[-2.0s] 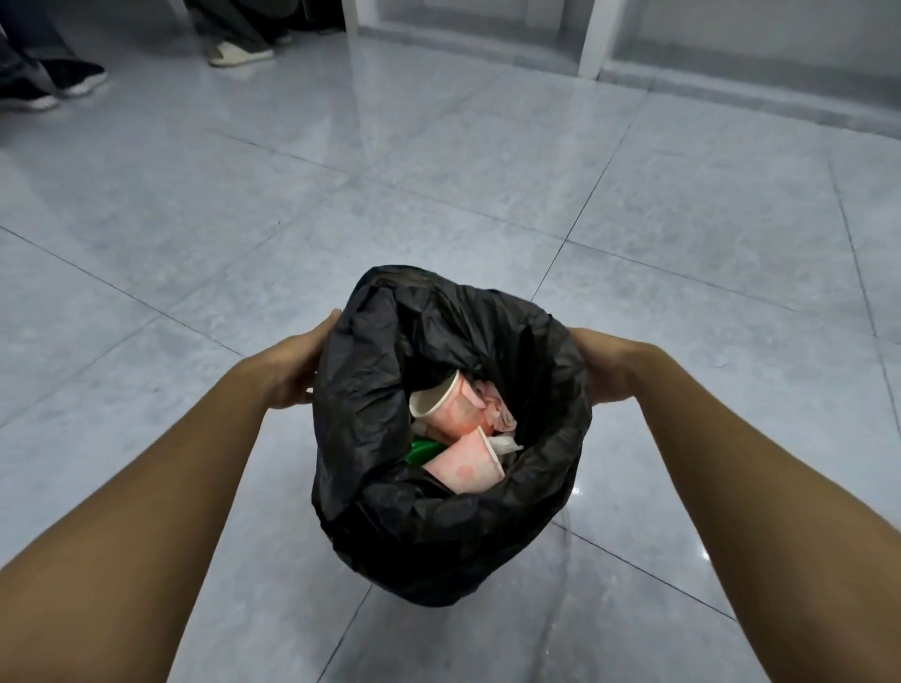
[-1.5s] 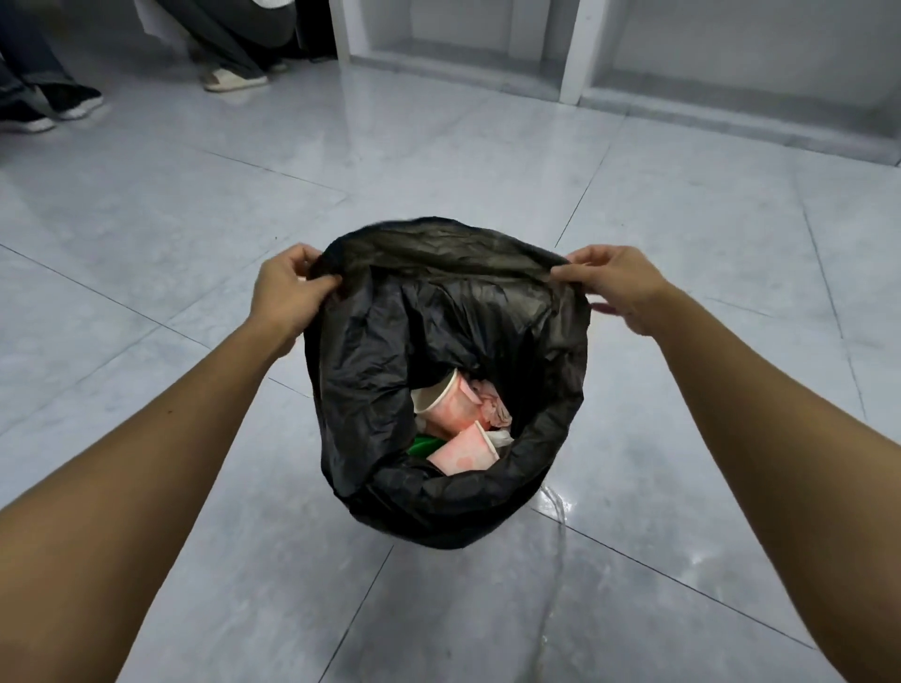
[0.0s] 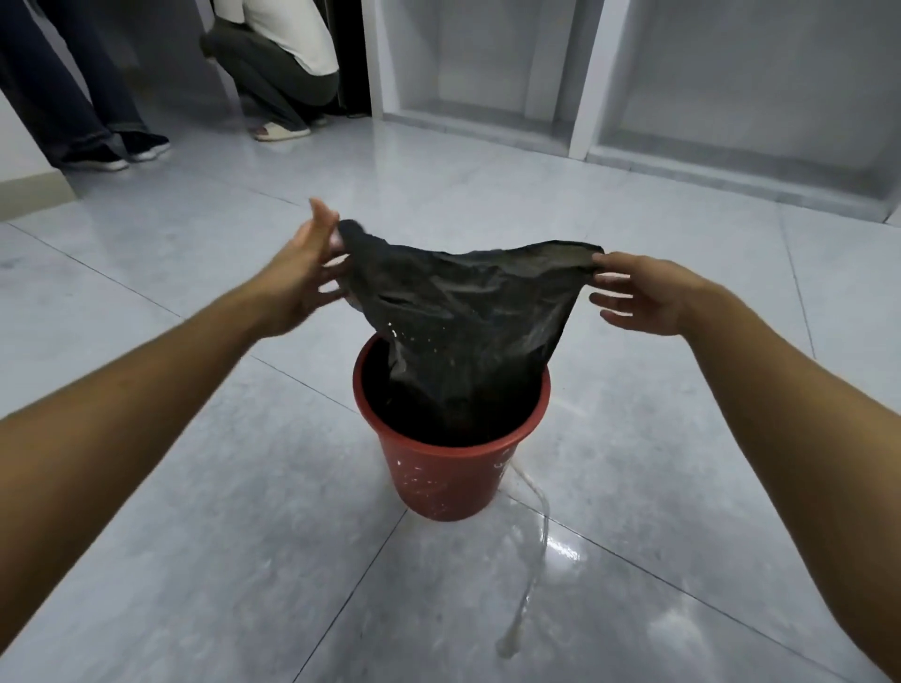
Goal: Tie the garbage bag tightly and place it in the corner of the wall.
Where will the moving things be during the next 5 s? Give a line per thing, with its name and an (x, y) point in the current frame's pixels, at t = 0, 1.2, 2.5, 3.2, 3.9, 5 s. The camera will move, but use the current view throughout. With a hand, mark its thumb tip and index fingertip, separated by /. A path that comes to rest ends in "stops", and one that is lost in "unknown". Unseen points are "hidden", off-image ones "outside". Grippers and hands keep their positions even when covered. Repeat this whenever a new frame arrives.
black garbage bag: (462, 338) (458, 356) (457, 365) (459, 369) (478, 380) (450, 385)
left hand: (336, 187)/(362, 218) (467, 306)/(382, 284) (460, 300)/(451, 308) (467, 300)/(471, 295) (490, 335)/(474, 314) (476, 334)/(480, 331)
right hand: (589, 262)/(591, 268) (471, 287)/(474, 309) (478, 289)/(488, 288) (494, 314)/(486, 295) (487, 308)/(486, 305) (534, 506)/(554, 504)

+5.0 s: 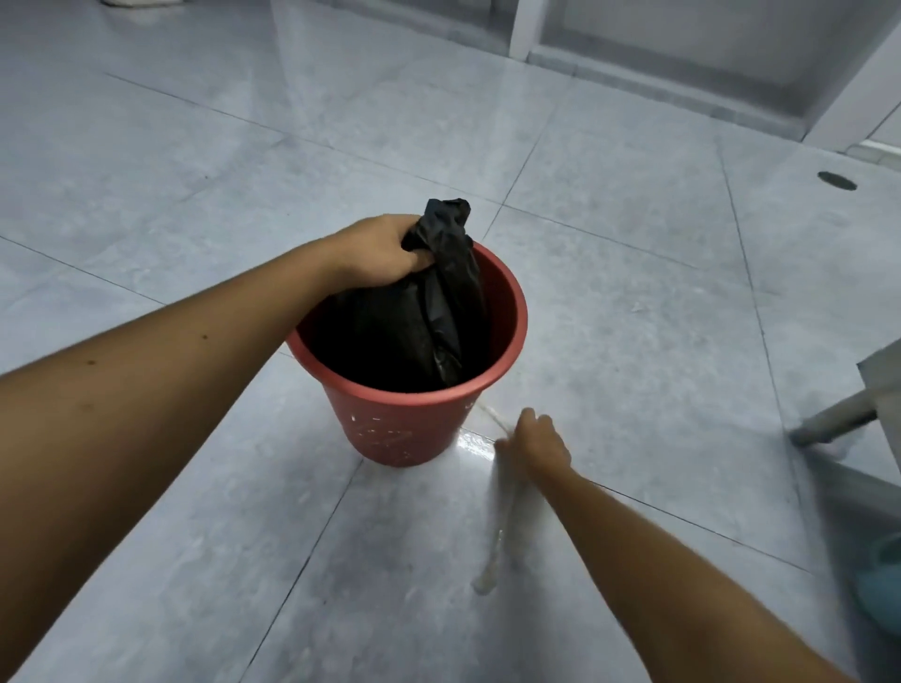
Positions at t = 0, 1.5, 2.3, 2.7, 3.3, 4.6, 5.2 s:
clear plastic tie strip: (505, 493) (497, 281) (395, 292) (391, 271) (402, 273) (451, 275) (445, 272)
left hand: (437, 251)/(441, 248) (414, 239)/(384, 211) (388, 294)/(377, 281) (390, 297)/(383, 281) (402, 243)/(397, 272) (377, 325)/(385, 286) (410, 246)/(377, 227)
right hand: (500, 440)/(518, 435) (445, 285)/(448, 292) (407, 283)/(417, 266) (412, 265)/(413, 263) (406, 261)/(430, 246) (506, 245)/(476, 243) (429, 242)/(445, 246)

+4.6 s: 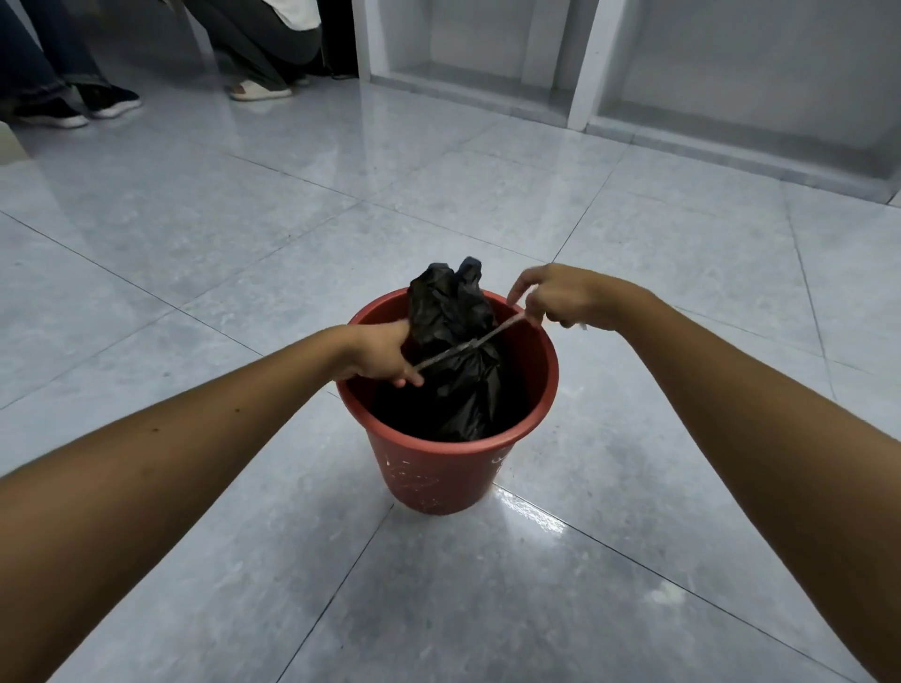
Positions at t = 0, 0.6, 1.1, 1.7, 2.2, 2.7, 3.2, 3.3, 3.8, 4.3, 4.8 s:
black garbage bag: (450, 366) (453, 366) (452, 379) (452, 385) (449, 387) (446, 361) outside hidden hidden hidden hidden
clear plastic tie strip: (472, 345) (466, 344) (469, 354) (460, 352) (468, 350) (467, 326) outside hidden hidden hidden hidden
left hand: (414, 378)/(425, 343) (448, 310)/(422, 291) (436, 362)/(441, 331) (437, 359)/(425, 339) (463, 335)/(428, 355) (433, 310)/(427, 300) outside unknown
right hand: (538, 311)/(511, 308) (466, 306)/(481, 310) (479, 324)/(470, 320) (462, 354)/(475, 349) (468, 335)/(469, 333) (474, 290)/(478, 284) outside unknown

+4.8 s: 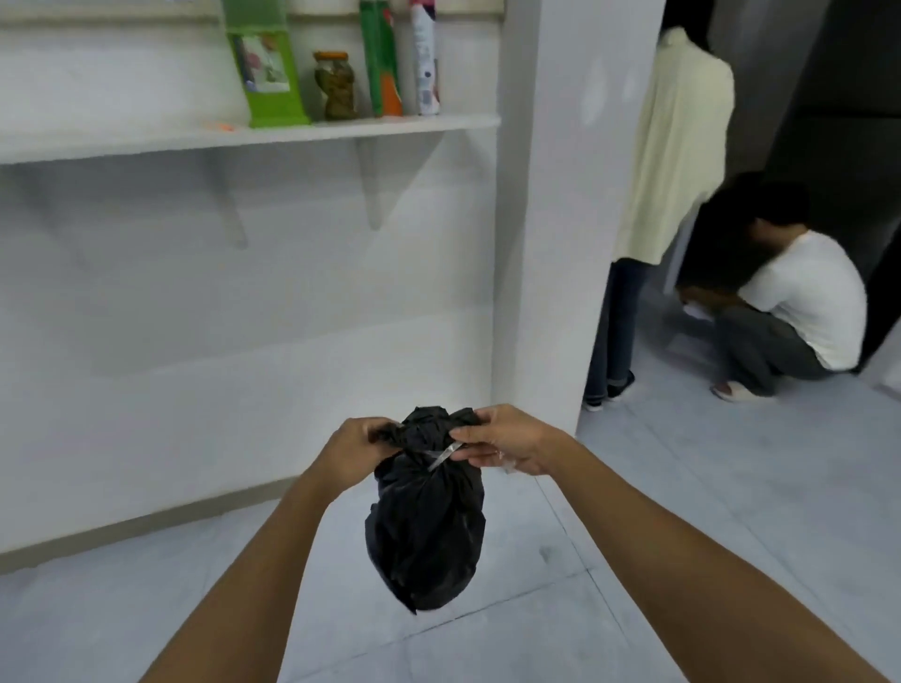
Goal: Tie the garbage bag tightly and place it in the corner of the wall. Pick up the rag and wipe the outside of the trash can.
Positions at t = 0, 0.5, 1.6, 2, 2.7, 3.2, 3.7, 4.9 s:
black garbage bag: (425, 513) (482, 423) (478, 438) (480, 438) (480, 438) hidden hidden hidden
clear plastic tie strip: (442, 456) (479, 395) (487, 441) (488, 450) (488, 450) hidden hidden hidden
left hand: (402, 447)/(412, 443) (453, 379)/(462, 376) (473, 429)/(475, 426) (471, 417)/(470, 411) (537, 402)/(559, 391) outside unknown
right hand: (447, 433)/(448, 430) (486, 372)/(487, 375) (486, 427)/(491, 425) (493, 421)/(499, 421) (583, 440)/(612, 432) outside unknown

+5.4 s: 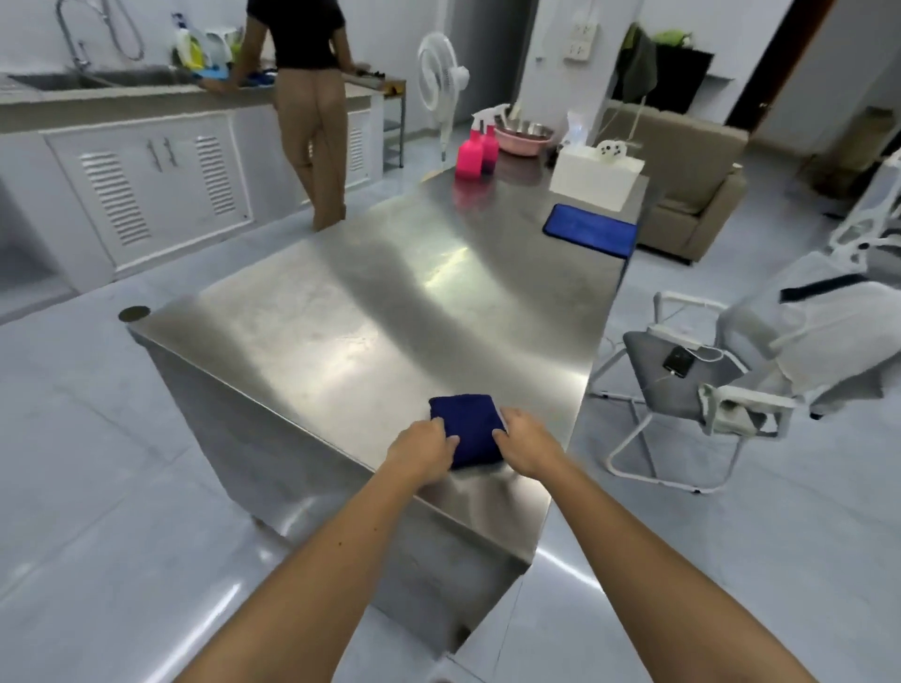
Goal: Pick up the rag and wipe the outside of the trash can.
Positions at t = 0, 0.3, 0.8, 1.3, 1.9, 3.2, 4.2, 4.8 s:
dark blue rag: (466, 428) (471, 427) (334, 448) outside outside outside outside outside
left hand: (451, 433)/(438, 438) (462, 439)/(438, 423) (302, 445)/(298, 444) outside outside outside outside outside
right hand: (498, 429)/(499, 423) (479, 414)/(486, 411) (336, 421)/(325, 431) outside outside outside outside outside

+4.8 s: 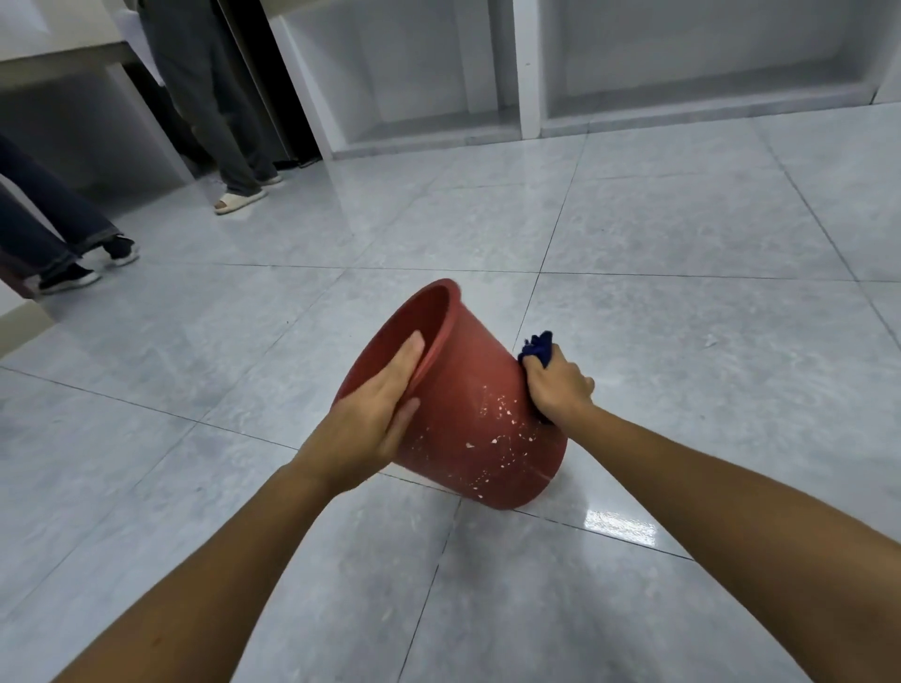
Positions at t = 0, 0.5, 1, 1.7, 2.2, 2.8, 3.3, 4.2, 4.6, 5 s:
red plastic trash can: (458, 401) (441, 403) (433, 402) (454, 420) (478, 424) (483, 411) (486, 396) (470, 387) (468, 396) (469, 378)
dark blue rag: (538, 358) (481, 334) (451, 319) (447, 321) (476, 309) (507, 322) (476, 296) (537, 343) (481, 306) (546, 332)
left hand: (418, 398)/(426, 333) (385, 342)/(389, 295) (398, 335)/(377, 287) (390, 345)/(392, 302) (436, 345)/(434, 296) (454, 356)/(441, 281) (444, 342)/(444, 288) (435, 319)/(435, 276) (453, 306)/(437, 268) (419, 405)/(431, 349)
right hand: (530, 355)/(532, 363) (477, 337)/(483, 329) (443, 329)/(453, 317) (439, 327)/(443, 330) (468, 319)/(472, 310) (502, 332)/(512, 318) (467, 304)/(473, 293) (531, 348)/(543, 341) (475, 312)/(483, 295) (537, 328)/(546, 334)

